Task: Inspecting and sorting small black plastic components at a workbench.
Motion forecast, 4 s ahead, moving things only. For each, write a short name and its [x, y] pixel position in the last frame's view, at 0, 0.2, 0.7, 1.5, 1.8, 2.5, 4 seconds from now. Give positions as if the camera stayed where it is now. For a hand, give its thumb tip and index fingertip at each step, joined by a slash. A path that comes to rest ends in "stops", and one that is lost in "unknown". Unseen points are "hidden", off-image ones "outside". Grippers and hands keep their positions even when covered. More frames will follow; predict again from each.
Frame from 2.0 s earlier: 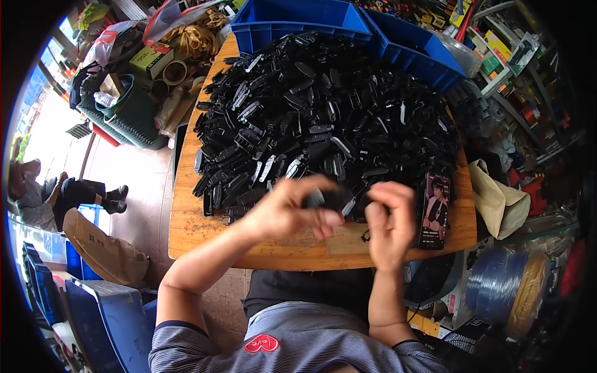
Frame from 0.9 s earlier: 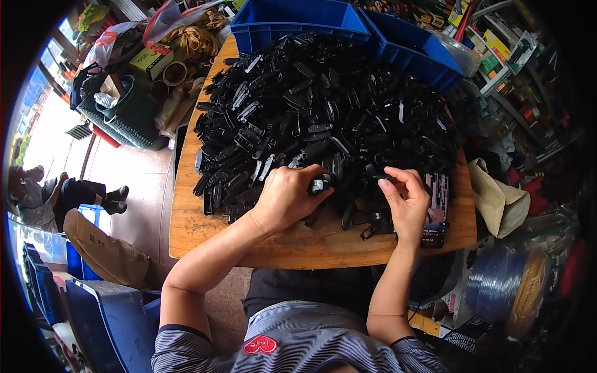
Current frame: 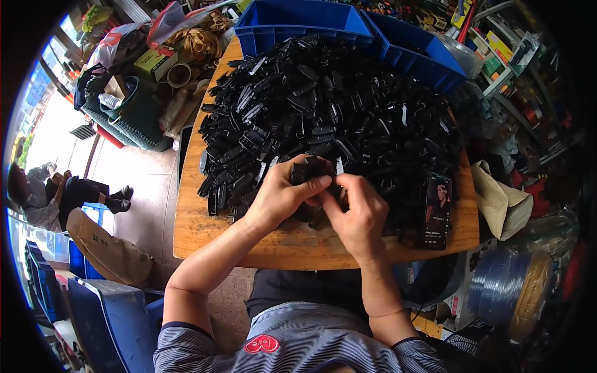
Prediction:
stack of black plastic components: [311, 172] [308, 171] [322, 189] [312, 200] [313, 183] [412, 19] hidden
left hand: [327, 181]/[325, 172] [323, 185]/[328, 167] [336, 204]/[338, 185] [334, 224]/[335, 198] [332, 197]/[334, 190] [417, 18]/[415, 11] [331, 202]/[320, 182]
right hand: [326, 189]/[338, 179] [334, 188]/[343, 169] [370, 180]/[358, 177] [351, 201]/[336, 176] [340, 200]/[333, 182] [404, 173]/[405, 165] [346, 195]/[348, 183]

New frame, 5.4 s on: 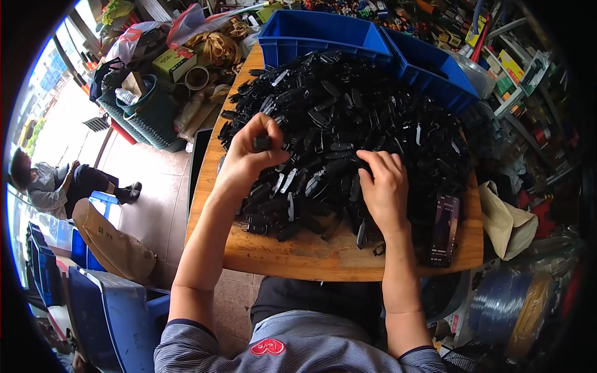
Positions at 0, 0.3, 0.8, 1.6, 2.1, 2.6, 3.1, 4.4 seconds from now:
stack of black plastic components: [263, 144] [281, 156] [310, 178] [320, 190] [320, 196] [291, 160] [315, 171] [325, 198]
left hand: [288, 143]/[284, 132] [297, 160]/[290, 152] [329, 191]/[334, 168] [335, 202]/[336, 181] [340, 213]/[336, 194] [316, 173]/[322, 160] [311, 178]/[329, 151] [339, 212]/[336, 191]
right hand: [365, 169]/[366, 148] [376, 169]/[389, 149] [350, 183]/[352, 174] [351, 190]/[357, 187] [337, 202]/[331, 180] [342, 140]/[347, 131] [340, 166]/[337, 156] [361, 196]/[355, 190]

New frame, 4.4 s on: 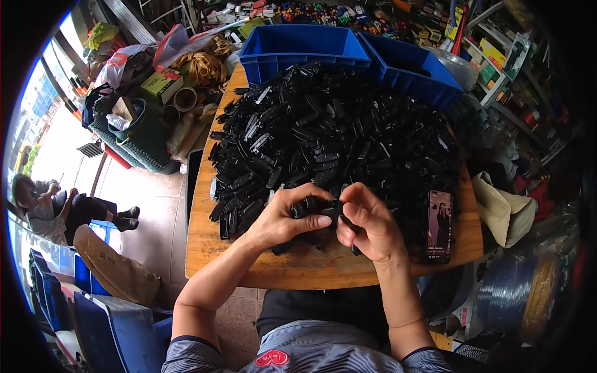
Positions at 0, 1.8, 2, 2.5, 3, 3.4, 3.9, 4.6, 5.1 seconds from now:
stack of black plastic components: hidden hidden [316, 116] [338, 200] [336, 211] [333, 221] [314, 183] [304, 188] [298, 191]
left hand: [331, 221]/[326, 201] [300, 112]/[302, 102] [311, 134]/[319, 119] [338, 217]/[344, 188] [336, 224]/[340, 202] [337, 236]/[336, 215] [314, 192]/[326, 190] [293, 172]/[299, 149] [323, 200]/[331, 192]
right hand: [350, 203]/[343, 198] [392, 173]/[404, 157] [396, 178]/[402, 171] [361, 191]/[365, 186] [354, 212]/[360, 207] [350, 221]/[343, 211] [388, 193]/[395, 181] [401, 168]/[407, 172] [333, 198]/[339, 180]

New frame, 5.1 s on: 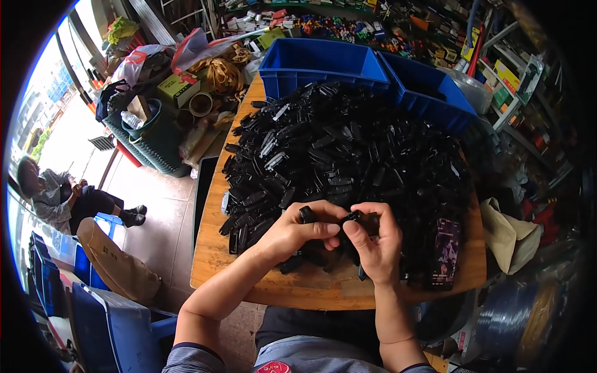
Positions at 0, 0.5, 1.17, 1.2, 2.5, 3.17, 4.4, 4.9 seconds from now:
stack of black plastic components: [312, 215] [328, 223] [342, 250] [343, 248] [327, 229] [334, 242] [407, 39] hidden
left hand: [335, 227]/[343, 218] [341, 235]/[343, 215] [349, 260]/[353, 240] [351, 260]/[353, 243] [338, 238]/[337, 220] [340, 251]/[346, 229] [410, 25]/[399, 25] [331, 135]/[337, 124]
right hand: [346, 226]/[353, 208] [366, 223]/[358, 210] [371, 253]/[357, 230] [370, 254]/[358, 227] [370, 227]/[356, 211] [369, 240]/[353, 223] [406, 222]/[409, 219] [428, 224]/[423, 207]

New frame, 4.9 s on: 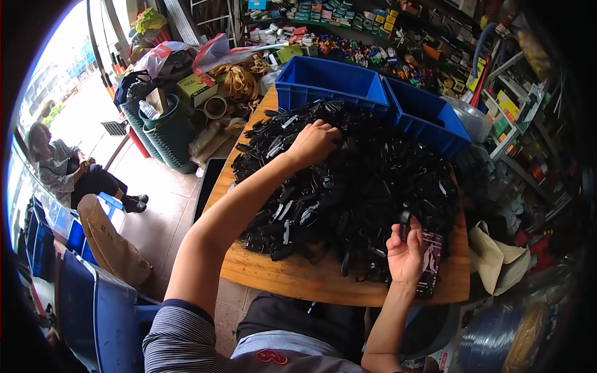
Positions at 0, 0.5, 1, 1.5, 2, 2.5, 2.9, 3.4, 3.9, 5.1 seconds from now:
stack of black plastic components: hidden [330, 192] [343, 218] [337, 227] [337, 228] [295, 156] [312, 164] [338, 176] [324, 183] [344, 208]
left hand: [334, 145]/[340, 136] [329, 199]/[338, 190] [337, 229]/[345, 210] [336, 239]/[342, 219] [339, 234]/[343, 232] [310, 166]/[304, 156] [306, 163]/[303, 150] [329, 180]/[339, 176] [339, 195]/[343, 184] [345, 221]/[350, 206]
right hand: [412, 230]/[409, 214] [370, 200]/[375, 176] [365, 217]/[369, 208] [352, 224]/[357, 228] [345, 228]/[343, 216] [335, 228]/[339, 222] [404, 222]/[405, 207] [423, 211]/[423, 208] unknown

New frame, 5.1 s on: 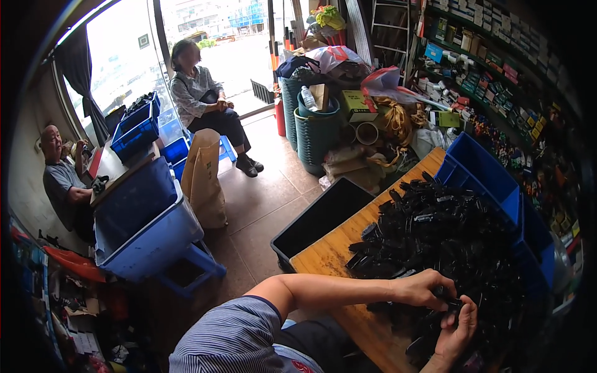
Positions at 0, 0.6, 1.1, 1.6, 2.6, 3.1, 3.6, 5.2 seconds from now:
stack of black plastic components: [446, 298] [436, 291] [427, 205] [432, 241] [432, 307] [434, 306] [537, 216] hidden
left hand: [442, 310]/[451, 299] [439, 302]/[443, 294] [430, 220]/[440, 210] [427, 251]/[436, 246] [434, 315]/[447, 306] [437, 322]/[439, 312] [543, 222]/[545, 207] unknown
right hand: [469, 304]/[463, 298] [454, 301]/[451, 287] [470, 339]/[478, 327] [459, 325]/[470, 321] [449, 322]/[445, 322] [448, 313]/[456, 307] [458, 332]/[467, 326] unknown

